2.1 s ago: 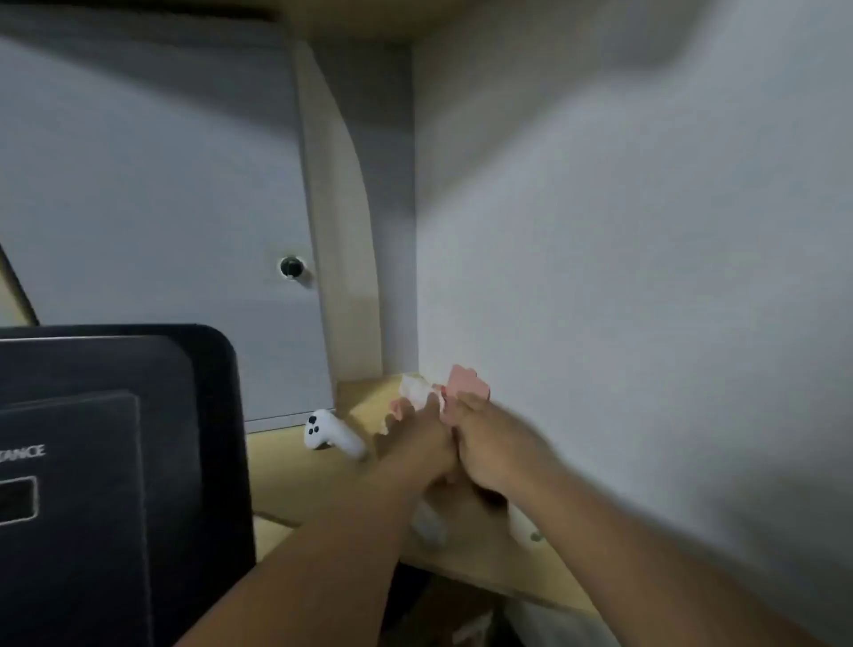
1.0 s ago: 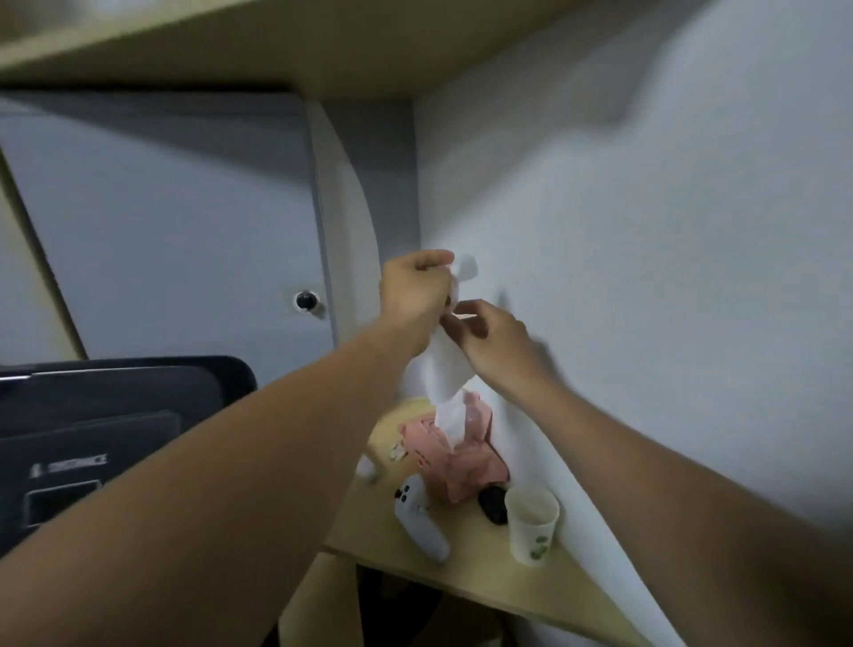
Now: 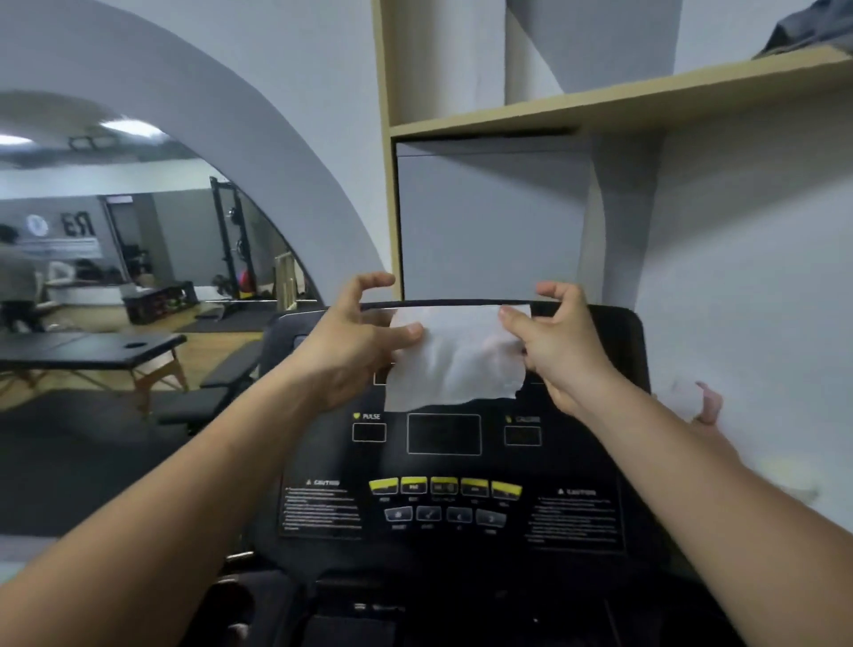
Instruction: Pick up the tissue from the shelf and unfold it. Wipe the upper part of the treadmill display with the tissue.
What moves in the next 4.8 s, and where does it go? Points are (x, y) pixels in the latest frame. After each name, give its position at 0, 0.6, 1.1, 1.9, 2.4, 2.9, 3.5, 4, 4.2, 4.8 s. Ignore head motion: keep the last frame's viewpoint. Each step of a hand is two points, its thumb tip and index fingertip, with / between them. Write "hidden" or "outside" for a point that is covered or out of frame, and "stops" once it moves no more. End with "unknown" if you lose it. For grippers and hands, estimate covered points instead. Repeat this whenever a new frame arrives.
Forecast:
white tissue: (454, 354) (327, 372) (341, 342) (327, 315) (300, 327) (294, 327) (304, 362) (305, 347) (292, 317) (300, 353)
left hand: (421, 332)/(407, 287) (294, 335)/(284, 341) (309, 345)/(314, 329) (295, 345)/(302, 304) (284, 343)/(285, 306) (278, 352)/(289, 321) (280, 395)/(294, 356) (294, 387)/(292, 341) (292, 348)/(280, 308) (295, 393)/(291, 347)
right hand: (499, 307)/(527, 288) (377, 335)/(367, 341) (372, 323)/(364, 322) (339, 350)/(327, 300) (323, 341)/(306, 300) (319, 355)/(303, 316) (333, 392)/(314, 351) (332, 380)/(318, 336) (306, 343)/(296, 301) (321, 389)/(307, 345)

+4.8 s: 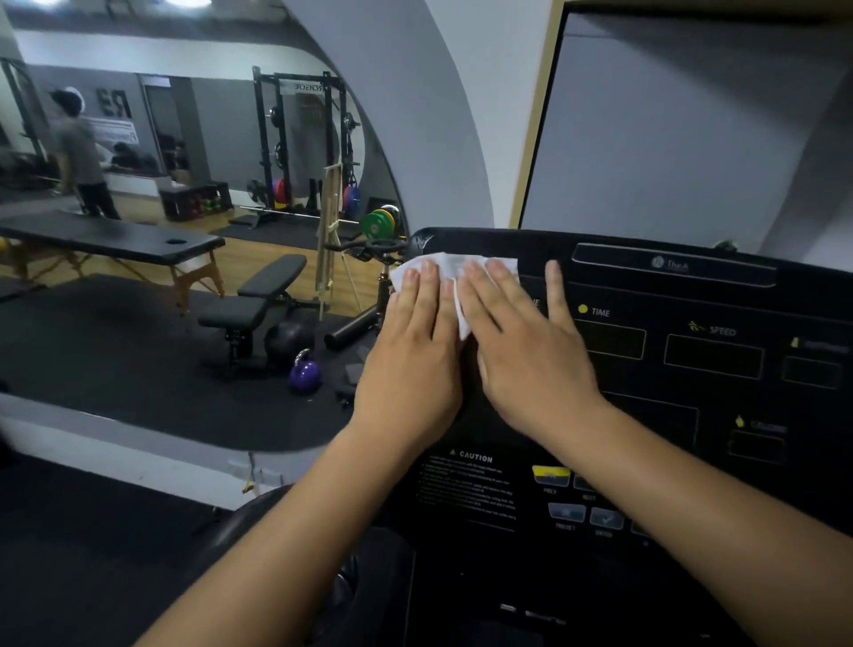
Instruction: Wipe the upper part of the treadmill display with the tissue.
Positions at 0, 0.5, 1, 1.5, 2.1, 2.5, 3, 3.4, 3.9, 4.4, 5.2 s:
white tissue: (456, 287) (466, 293) (487, 315) (495, 315) (474, 277) (439, 288) (438, 356) (427, 235) (444, 254) (513, 263) (643, 230)
left hand: (445, 338)/(441, 276) (445, 332)/(451, 277) (471, 285)/(460, 288) (487, 280)/(465, 287) (482, 336)/(475, 285) (455, 339)/(442, 284) (438, 408)/(432, 357) (430, 277)/(436, 245) (462, 305)/(459, 256) (536, 323)/(528, 262) (680, 270)/(659, 212)
right hand: (481, 339)/(466, 277) (496, 345)/(481, 283) (526, 308)/(484, 272) (525, 286)/(521, 289) (505, 325)/(502, 275) (465, 341)/(461, 282) (460, 414)/(452, 351) (448, 293)/(445, 233) (471, 314)/(478, 259) (532, 334)/(543, 270) (660, 286)/(687, 213)

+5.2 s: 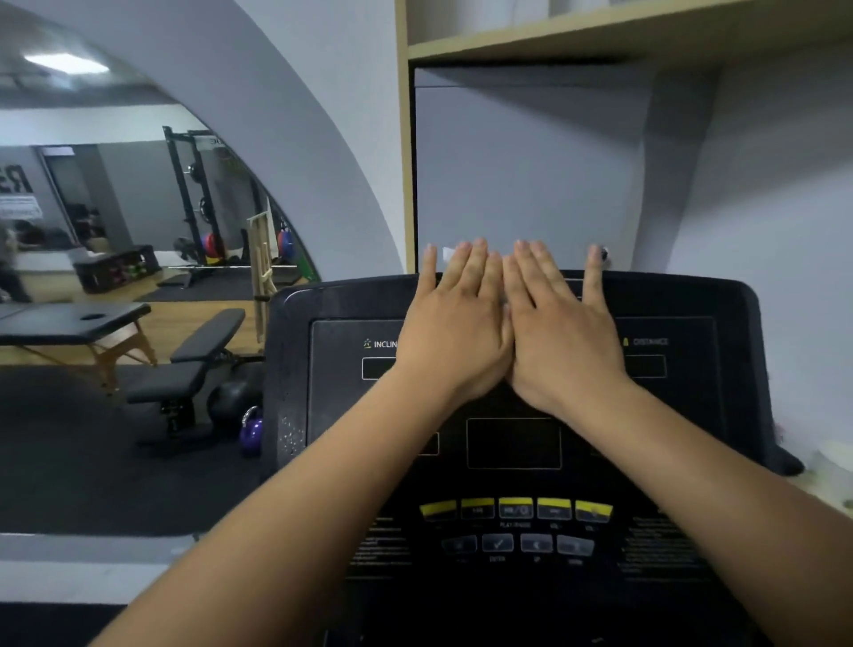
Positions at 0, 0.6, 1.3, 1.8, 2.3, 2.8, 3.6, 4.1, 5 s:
white tissue: (477, 264) (568, 308) (674, 262) (699, 267) (720, 313) (666, 322) (425, 288) (289, 301) (743, 302)
left hand: (507, 298)/(492, 244) (608, 372)/(589, 306) (707, 304)/(696, 241) (750, 325)/(739, 260) (769, 391)/(751, 316) (706, 396)/(679, 322) (452, 360)/(428, 294) (322, 365)/(292, 304) (801, 381)/(790, 305)
right hand: (502, 312)/(511, 243) (596, 384)/(595, 312) (686, 335)/(705, 253) (726, 357)/(751, 276) (750, 416)/(756, 333) (684, 410)/(680, 329) (440, 368)/(436, 285) (310, 368)/(291, 293) (760, 430)/(759, 337)

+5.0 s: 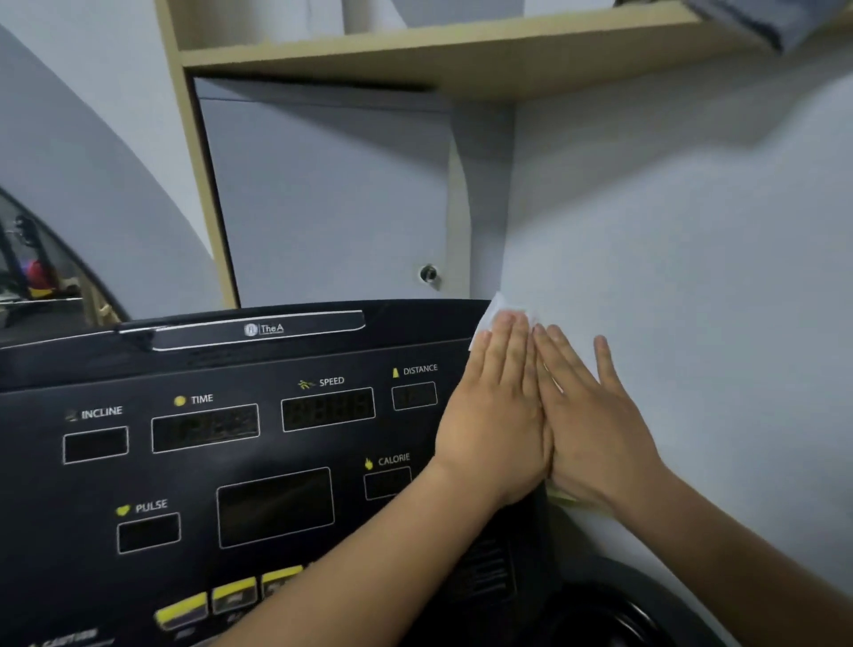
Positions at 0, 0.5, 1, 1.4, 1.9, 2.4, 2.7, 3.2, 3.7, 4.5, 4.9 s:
white tissue: (504, 320) (186, 337) outside outside outside outside outside outside outside (2, 472) outside
left hand: (546, 393)/(532, 323) (231, 420)/(205, 341) outside outside outside outside outside outside outside outside outside
right hand: (530, 439)/(526, 350) (227, 434)/(232, 348) (9, 585)/outside (5, 543)/outside outside/(4, 396) (21, 482)/(4, 405) (25, 534)/(18, 451) (14, 547)/(4, 467) (28, 536)/(14, 448) outside/(10, 442) outside/(27, 373)

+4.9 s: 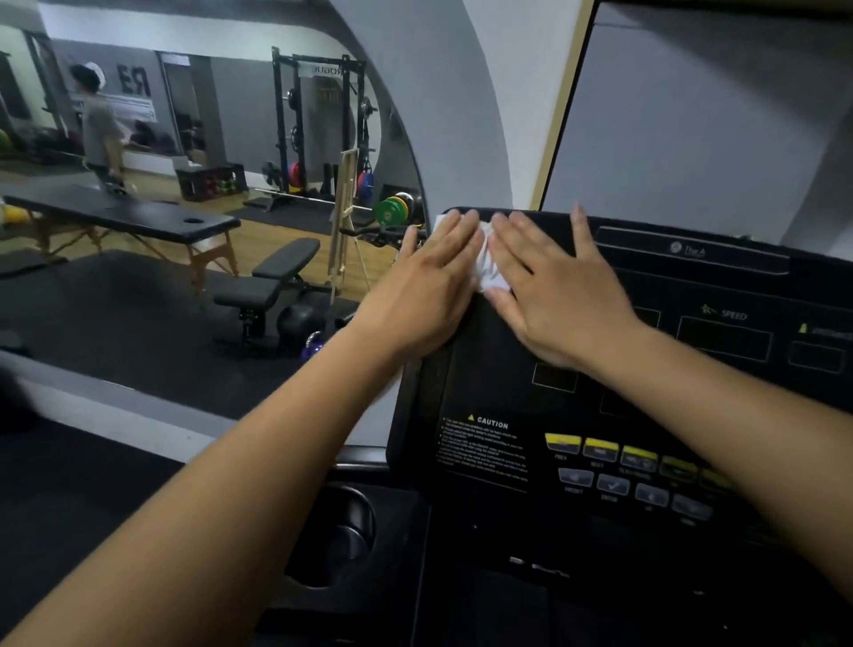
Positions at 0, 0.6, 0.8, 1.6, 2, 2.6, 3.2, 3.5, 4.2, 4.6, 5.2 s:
white tissue: (484, 253) (471, 238) (463, 323) (458, 215) (438, 237) (437, 231) (423, 339) (440, 338) (477, 301) (479, 363) (497, 388)
left hand: (470, 274)/(477, 224) (460, 294)/(455, 237) (457, 406)/(451, 344) (469, 274)/(448, 214) (477, 308)/(436, 252) (480, 302)/(438, 245) (452, 428)/(423, 361) (445, 426)/(436, 366) (457, 364)/(460, 338) (444, 389)/(461, 363) (458, 414)/(483, 377)
right hand: (490, 287)/(499, 235) (465, 299)/(481, 245) (470, 395)/(475, 334) (469, 264)/(460, 211) (474, 282)/(450, 237) (467, 273)/(451, 234) (467, 381)/(440, 333) (481, 390)/(456, 336) (498, 369)/(491, 310) (496, 430)/(494, 374) (506, 462)/(508, 400)

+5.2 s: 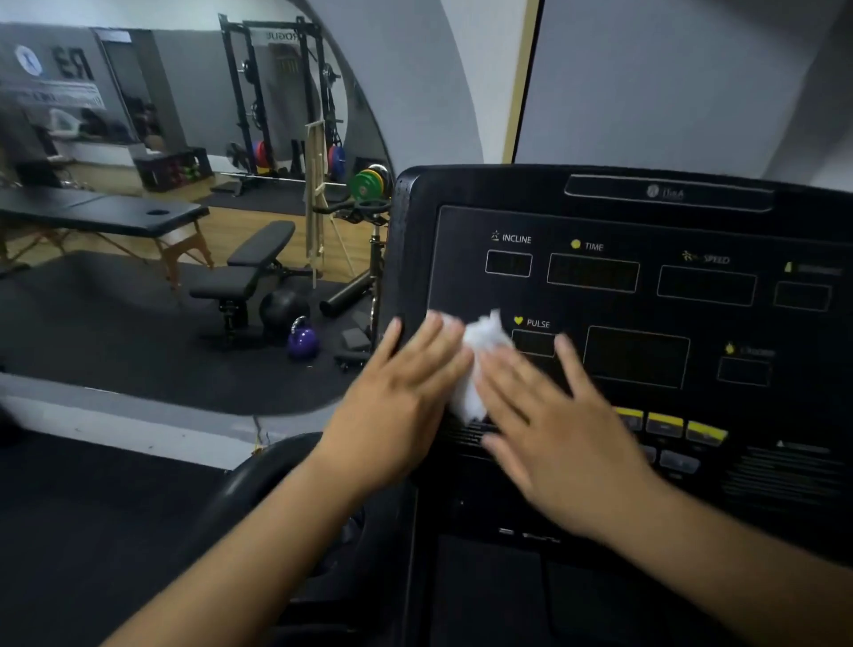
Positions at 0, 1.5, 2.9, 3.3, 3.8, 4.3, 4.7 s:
white tissue: (473, 359) (452, 355) (519, 295) (506, 331) (527, 248) (543, 390) (584, 326)
left hand: (435, 390)/(459, 348) (424, 370)/(429, 347) (501, 295)/(494, 246) (492, 390)/(485, 349) (527, 302)/(513, 239) (533, 456)/(534, 392) (576, 405)/(573, 338)
right hand: (487, 435)/(487, 370) (469, 380)/(480, 356) (527, 294)/(534, 240) (522, 373)/(531, 309) (543, 305)/(545, 258) (564, 459)/(558, 393) (596, 393)/(596, 335)

